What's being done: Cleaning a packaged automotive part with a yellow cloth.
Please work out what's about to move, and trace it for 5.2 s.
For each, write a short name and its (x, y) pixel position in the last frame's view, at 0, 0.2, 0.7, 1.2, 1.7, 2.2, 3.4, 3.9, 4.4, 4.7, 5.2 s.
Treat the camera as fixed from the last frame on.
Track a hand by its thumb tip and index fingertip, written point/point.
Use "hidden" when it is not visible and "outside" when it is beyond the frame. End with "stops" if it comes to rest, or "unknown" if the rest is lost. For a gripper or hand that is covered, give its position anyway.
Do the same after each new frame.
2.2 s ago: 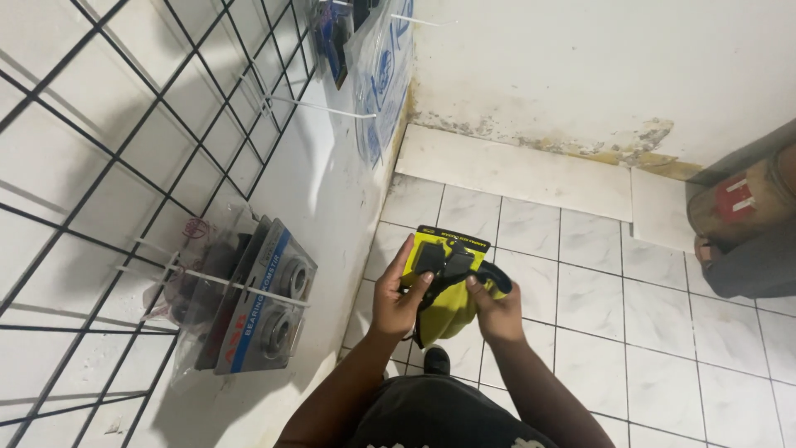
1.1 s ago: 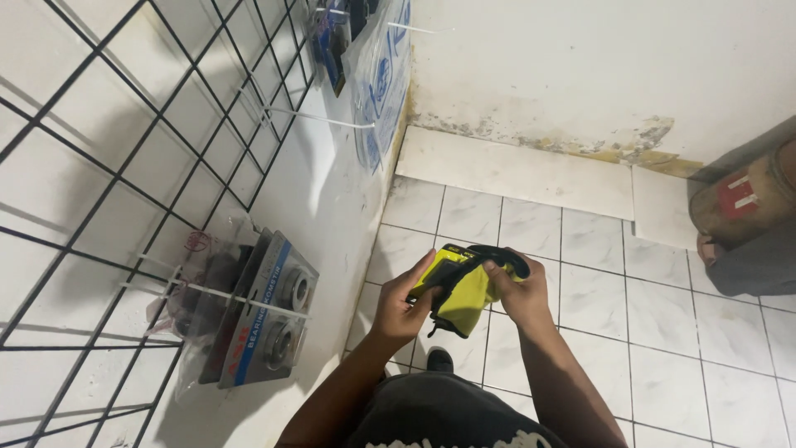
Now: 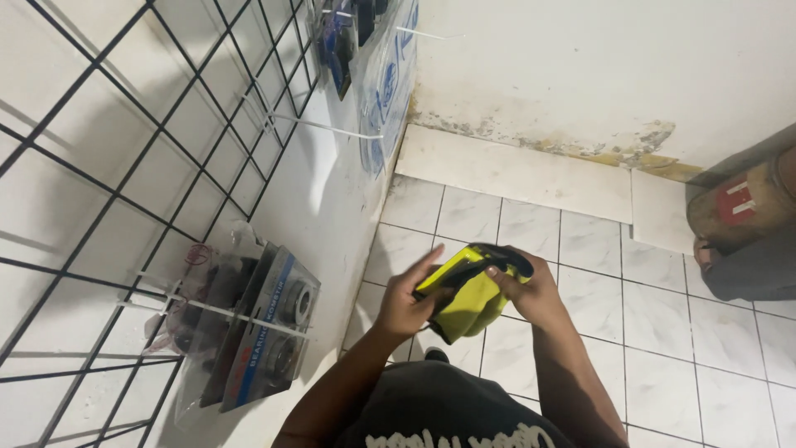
yellow brake pad package: (463, 264) (468, 245) (486, 244) (461, 249) (449, 264) (456, 261) (445, 264) (465, 279) (456, 270) stops
yellow and dark grey cloth: (473, 299) (466, 290) (474, 296) (467, 295) (446, 317) (452, 316) (492, 317) (457, 304) (449, 298) (451, 288) (448, 283)
left hand: (446, 288)/(442, 242) (444, 272)/(438, 240) (469, 273)/(459, 248) (443, 262)/(439, 259) (435, 286)/(428, 251) (440, 293)/(425, 238) (424, 312)/(411, 250) (435, 325)/(429, 267) (431, 313)/(423, 257) (426, 308)/(418, 253) (431, 312)/(424, 251)
right hand: (485, 269)/(489, 268) (500, 251)/(497, 253) (505, 253)/(497, 258) (480, 274)/(481, 275) (463, 293)/(468, 286) (460, 301)/(465, 292) (521, 338)/(521, 303) (443, 334)/(458, 285) (447, 320)/(455, 276) (446, 314)/(454, 269) (425, 320)/(432, 271)

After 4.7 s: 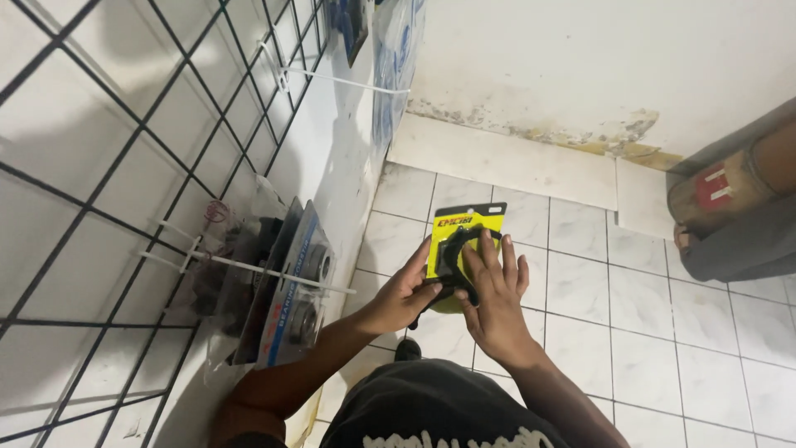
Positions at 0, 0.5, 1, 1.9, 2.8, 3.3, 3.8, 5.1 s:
yellow brake pad package: (466, 244) (464, 246) (456, 238) (455, 237) (452, 236) (448, 229) (441, 225) (439, 221)
yellow and dark grey cloth: (460, 266) (455, 262) (455, 265) (449, 254) (448, 262) (446, 259) (439, 278) (432, 285)
left hand: (434, 288)/(426, 233) (439, 292)/(432, 230) (435, 285)/(425, 227) (428, 290)/(425, 229) (428, 281)/(419, 224) (427, 281)/(422, 221) (424, 282)/(415, 221) (424, 279)/(411, 220)
right hand: (455, 292)/(463, 248) (432, 301)/(439, 251) (426, 313)/(429, 267) (432, 301)/(434, 253) (442, 284)/(449, 237) (447, 279)/(453, 231) (438, 299)/(445, 253) (440, 299)/(448, 254)

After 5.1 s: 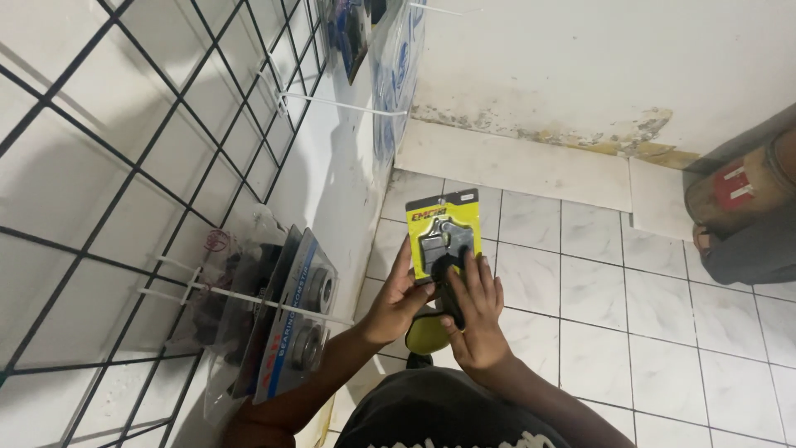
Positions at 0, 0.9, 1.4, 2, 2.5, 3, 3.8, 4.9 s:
yellow brake pad package: (444, 236) (448, 241) (446, 238) (450, 242) (454, 250) (454, 247) (453, 252) (448, 251)
yellow and dark grey cloth: (438, 302) (443, 297) (439, 307) (443, 302) (443, 294) (446, 305) (442, 328) (461, 324)
right hand: (446, 317)/(453, 270) (445, 316)/(453, 271) (442, 324)/(453, 278) (447, 310)/(455, 266) (441, 302)/(433, 267) (459, 319)/(446, 286) (463, 315)/(447, 292) (487, 318)/(470, 291)

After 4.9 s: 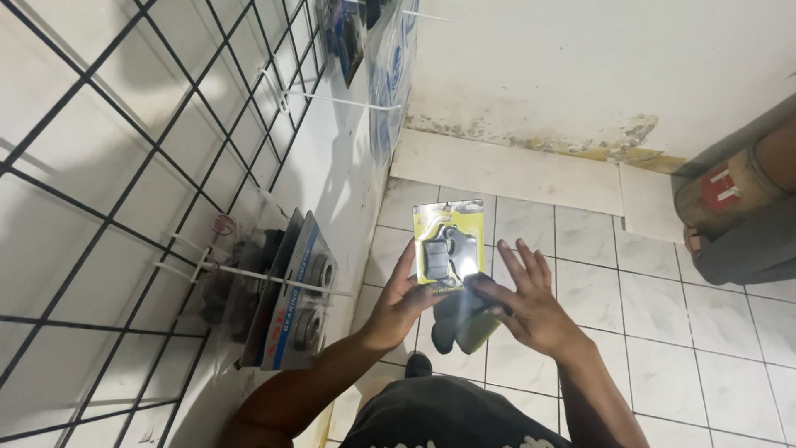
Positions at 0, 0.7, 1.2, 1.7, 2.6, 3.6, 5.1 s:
yellow brake pad package: (449, 245) (447, 243) (449, 243) (442, 238) (450, 246) (468, 265) (473, 272)
yellow and dark grey cloth: (464, 317) (445, 308) (445, 311) (447, 313) (468, 304) (488, 311) (485, 287)
left hand: (430, 287)/(415, 236) (431, 296)/(416, 242) (432, 298)/(419, 244) (430, 295)/(414, 241) (433, 288)/(417, 238) (438, 300)/(428, 243) (444, 310)/(447, 256)
right hand: (489, 311)/(472, 284) (455, 315)/(456, 270) (454, 315)/(456, 272) (452, 315)/(454, 272) (479, 303)/(484, 258) (505, 287)/(485, 251) (468, 292)/(452, 262)

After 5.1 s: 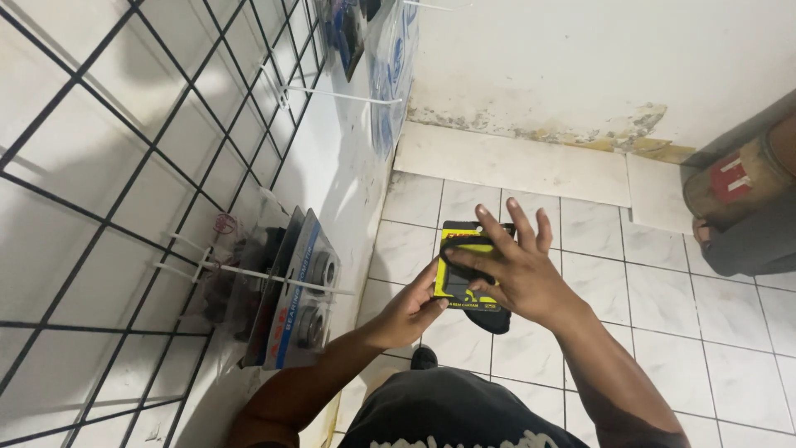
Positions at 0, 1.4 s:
right hand: (468, 287)/(451, 256) (485, 278)/(473, 235)

